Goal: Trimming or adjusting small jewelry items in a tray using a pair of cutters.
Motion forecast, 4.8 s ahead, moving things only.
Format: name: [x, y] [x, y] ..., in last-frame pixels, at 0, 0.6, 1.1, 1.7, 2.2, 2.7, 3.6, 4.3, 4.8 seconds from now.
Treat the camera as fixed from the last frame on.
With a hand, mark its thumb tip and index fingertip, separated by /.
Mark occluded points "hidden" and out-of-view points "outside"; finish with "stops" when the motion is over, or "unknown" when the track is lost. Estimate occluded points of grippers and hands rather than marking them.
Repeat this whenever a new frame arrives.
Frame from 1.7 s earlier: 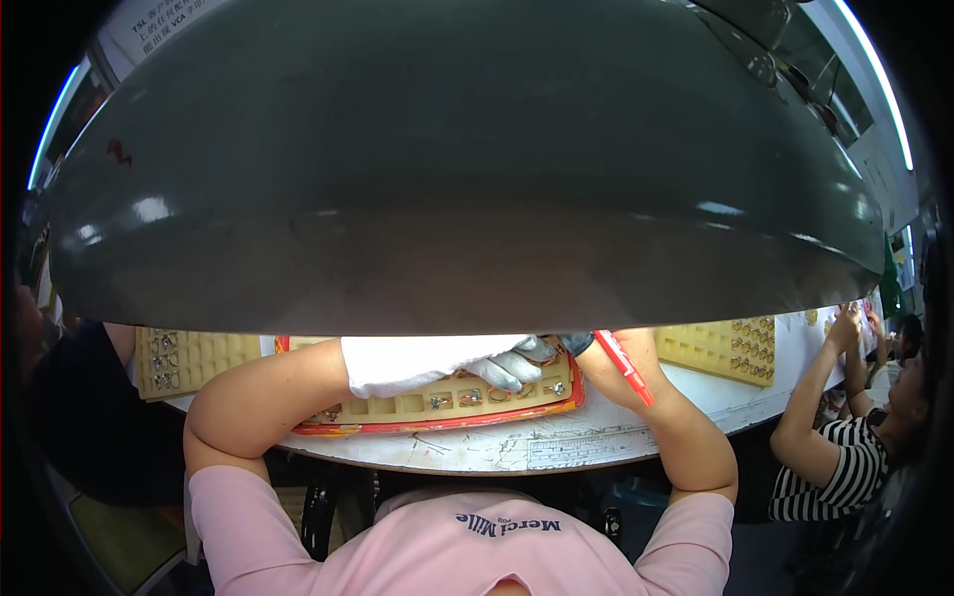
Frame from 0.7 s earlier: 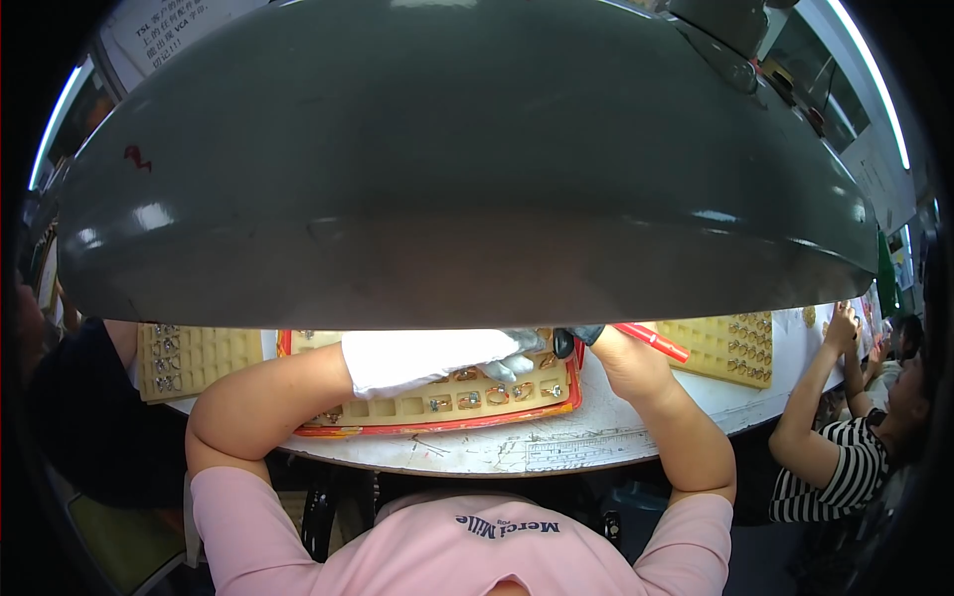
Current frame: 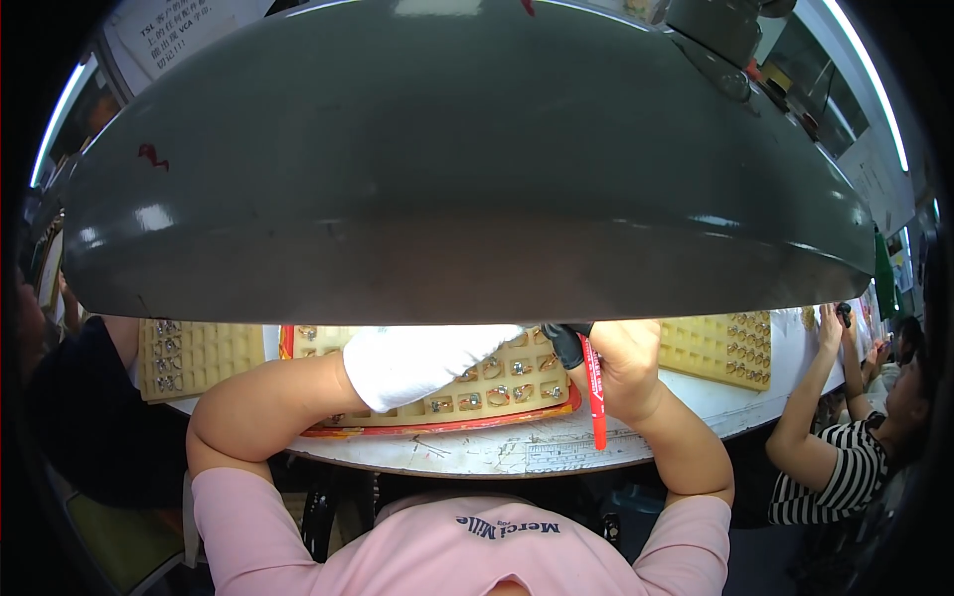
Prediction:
red marker pen: [595, 387] [594, 388] [608, 394] [604, 393] [590, 381] [596, 365] [561, 345] [458, 386] [523, 336]
gold ring with stone: hidden hidden hidden hidden [529, 323] [522, 314] [490, 323] hidden hidden
gold ring with stone: hidden hidden hidden hidden hidden hidden [314, 368] [325, 361] [403, 322]
left hand: [511, 336]/[527, 313] [514, 331]/[527, 309] [508, 329]/[525, 307] [481, 321]/[520, 299] [509, 339]/[523, 316] [512, 318]/[528, 295] [420, 195]/[442, 159] [327, 358]/[324, 344] [406, 321]/[403, 302]
right hand: [573, 344]/[578, 335] [567, 341]/[568, 327] [575, 340]/[557, 314] [570, 335]/[567, 328] [547, 340]/[550, 315] [554, 333]/[542, 309] [517, 333]/[520, 317] [461, 376]/[450, 367] [511, 320]/[507, 318]

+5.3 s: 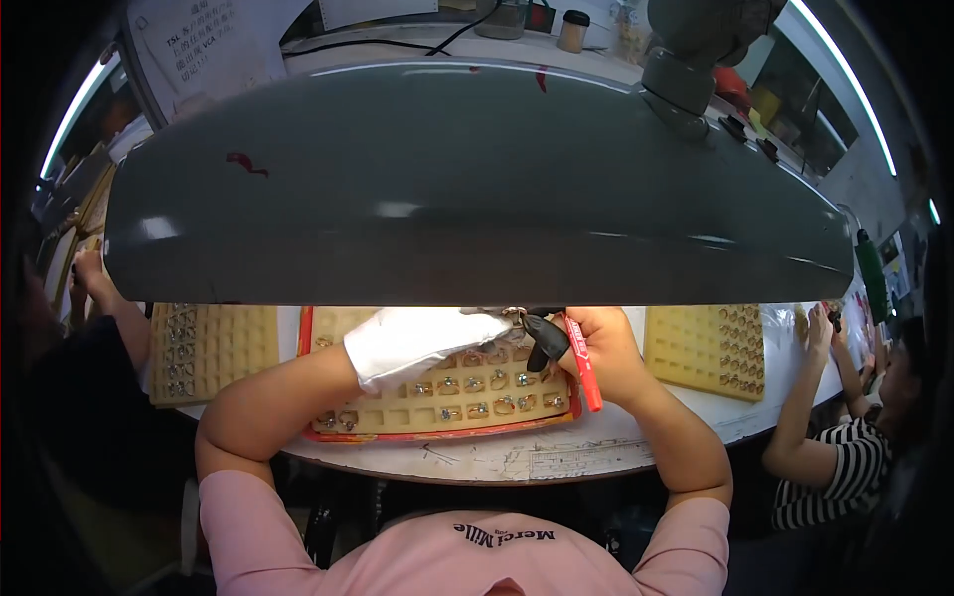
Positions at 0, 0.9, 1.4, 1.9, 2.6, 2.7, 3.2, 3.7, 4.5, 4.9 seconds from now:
red marker pen: [581, 359] [571, 383] [581, 376] [569, 393] [545, 387] [546, 385] [594, 355] [590, 339] [541, 390] [572, 383]
gold ring with stone: [516, 316] [517, 337] [521, 333] [521, 333] [524, 331] [524, 331] [526, 329] [518, 335] stops
left hand: [501, 322]/[503, 310] [502, 343]/[512, 327] [502, 339]/[518, 335] [499, 349]/[517, 340] [513, 348]/[511, 342] [515, 345]/[520, 330] [505, 349]/[521, 333] [511, 343]/[532, 314] [521, 361]/[521, 342] [514, 355]/[515, 337]
right hand: [550, 341]/[532, 329] [542, 352]/[537, 341] [540, 347]/[521, 333] [545, 351]/[545, 334] [553, 349]/[549, 347] [551, 346]/[550, 343] [537, 334]/[517, 331] [538, 338]/[520, 333] [539, 363]/[535, 348] [538, 347]/[531, 336]

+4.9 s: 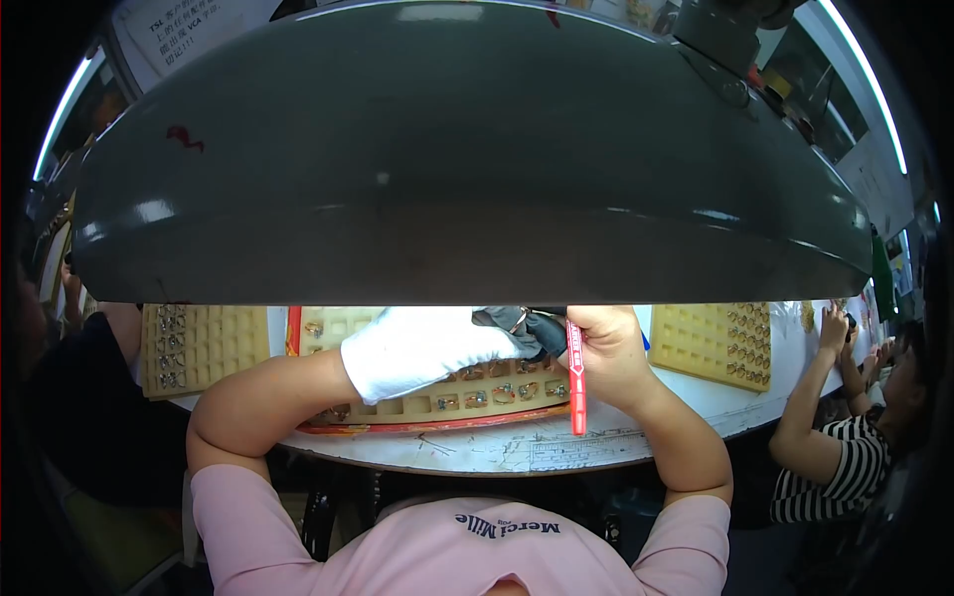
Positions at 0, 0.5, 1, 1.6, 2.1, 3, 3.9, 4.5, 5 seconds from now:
red marker pen: [575, 372] [581, 364] [542, 384] [594, 349] [580, 377] [601, 366] [594, 357] [607, 337] [618, 328]
left hand: [513, 342]/[515, 322] [508, 335]/[511, 331] [505, 337]/[525, 330] [497, 331]/[501, 317] [509, 309]/[517, 305] [517, 325]/[532, 332] [504, 312]/[511, 297] [499, 315]/[510, 303] [499, 328]/[505, 315]
right hand: [539, 333]/[532, 322] [542, 330]/[524, 309] [554, 348]/[534, 310] [560, 331]/[538, 310] [558, 337]/[524, 312] [554, 322]/[538, 311] [538, 330]/[527, 317] [547, 332]/[526, 311] [547, 317]/[529, 308]

